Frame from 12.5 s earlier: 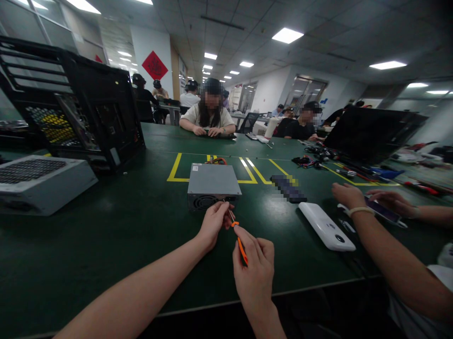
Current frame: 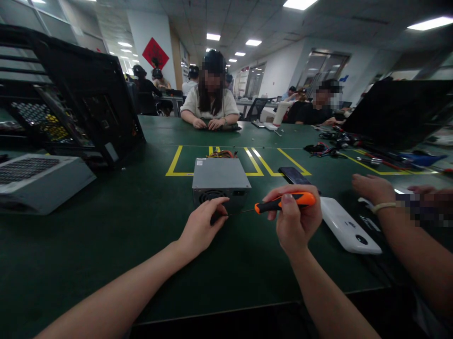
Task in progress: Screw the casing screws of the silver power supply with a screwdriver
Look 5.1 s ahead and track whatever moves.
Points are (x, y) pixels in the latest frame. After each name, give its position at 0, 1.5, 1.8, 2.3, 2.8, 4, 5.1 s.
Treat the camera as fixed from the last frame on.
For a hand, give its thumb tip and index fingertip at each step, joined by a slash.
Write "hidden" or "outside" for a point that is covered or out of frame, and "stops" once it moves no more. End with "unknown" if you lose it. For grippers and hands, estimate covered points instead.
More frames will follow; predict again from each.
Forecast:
orange and black screwdriver: (278, 202) (247, 264) (248, 259) (244, 264) (256, 254) (257, 261) (253, 263)
small silver screw: hidden hidden (230, 205) (224, 210) (240, 203) stops
left hand: (223, 218)/(229, 200) (221, 219)/(239, 210) (220, 207)/(224, 205) (224, 205)/(225, 213) (226, 203)/(233, 207) (240, 201)/(242, 204) (236, 201)/(239, 204)
right hand: (284, 192)/(284, 193) (248, 252)/(242, 242) (252, 249)/(244, 240) (240, 254)/(238, 249) (256, 245)/(252, 242) (256, 251)/(251, 248) (253, 251)/(248, 248)

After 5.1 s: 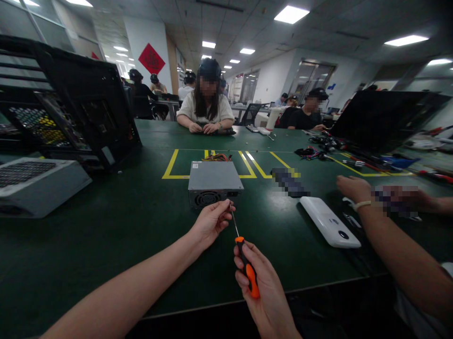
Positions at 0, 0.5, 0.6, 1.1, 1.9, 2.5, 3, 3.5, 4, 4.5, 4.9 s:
orange and black screwdriver: (244, 257) (251, 249) (252, 248) (268, 228) (287, 226) (272, 247) (250, 259) (248, 257) (237, 256) (235, 256) (238, 253)
small silver screw: (231, 205) (239, 202) (239, 200) (260, 192) (287, 190) (253, 195) (228, 206) (228, 205) (223, 199) (223, 205) (227, 203)
left hand: (229, 201)/(232, 204) (227, 204)/(234, 203) (227, 205)/(234, 203) (229, 209)/(233, 209) (252, 236)/(255, 231) (233, 207)/(231, 204) (227, 205)/(226, 193) (229, 207)/(230, 196) (222, 200)/(224, 192) (226, 200)/(226, 202) (225, 201)/(230, 200)
right hand: (244, 246)/(240, 244) (251, 239)/(247, 237) (252, 238)/(249, 236) (268, 222)/(265, 220) (289, 219)/(283, 217) (273, 241)/(266, 234) (254, 254)/(245, 248) (242, 257)/(243, 250) (239, 248)/(231, 247) (237, 247)/(236, 243) (240, 242)/(236, 241)

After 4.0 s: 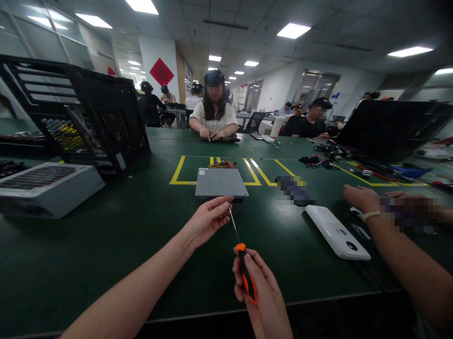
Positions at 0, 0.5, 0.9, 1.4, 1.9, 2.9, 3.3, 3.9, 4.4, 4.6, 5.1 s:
orange and black screwdriver: (243, 261) (241, 262) (244, 258) (243, 258) (244, 262) (242, 259) (244, 255) (240, 245) (245, 237) (254, 231) (246, 237)
left hand: (229, 205)/(231, 199) (232, 206)/(232, 208) (231, 207)/(235, 206) (230, 207)/(234, 208) (226, 205)/(230, 204) (228, 207)/(233, 207) (229, 206)/(235, 206) (227, 207)/(234, 206) (226, 206)/(233, 205) (226, 207)/(232, 206) (223, 202)/(229, 192)
right hand: (245, 253)/(237, 252) (243, 252)/(242, 249) (246, 248)/(241, 247) (246, 248)/(240, 248) (246, 255)/(241, 253) (244, 252)/(240, 250) (246, 246)/(241, 245) (240, 237)/(239, 238) (244, 244)/(251, 232) (254, 239)/(258, 228) (244, 245)/(246, 237)

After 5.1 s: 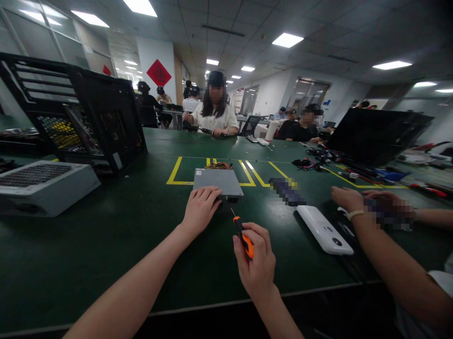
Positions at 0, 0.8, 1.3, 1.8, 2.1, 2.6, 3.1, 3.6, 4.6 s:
left hand: (219, 201)/(225, 191) (211, 199)/(215, 189) (220, 209)/(225, 204) stops
right hand: (238, 239)/(240, 231) (228, 245)/(229, 235) (231, 243)/(234, 232) (232, 242)/(233, 235) (233, 241)/(236, 232) (234, 241)/(233, 234) (231, 241)/(233, 231) (233, 240)/(236, 231) (231, 240)/(229, 235)

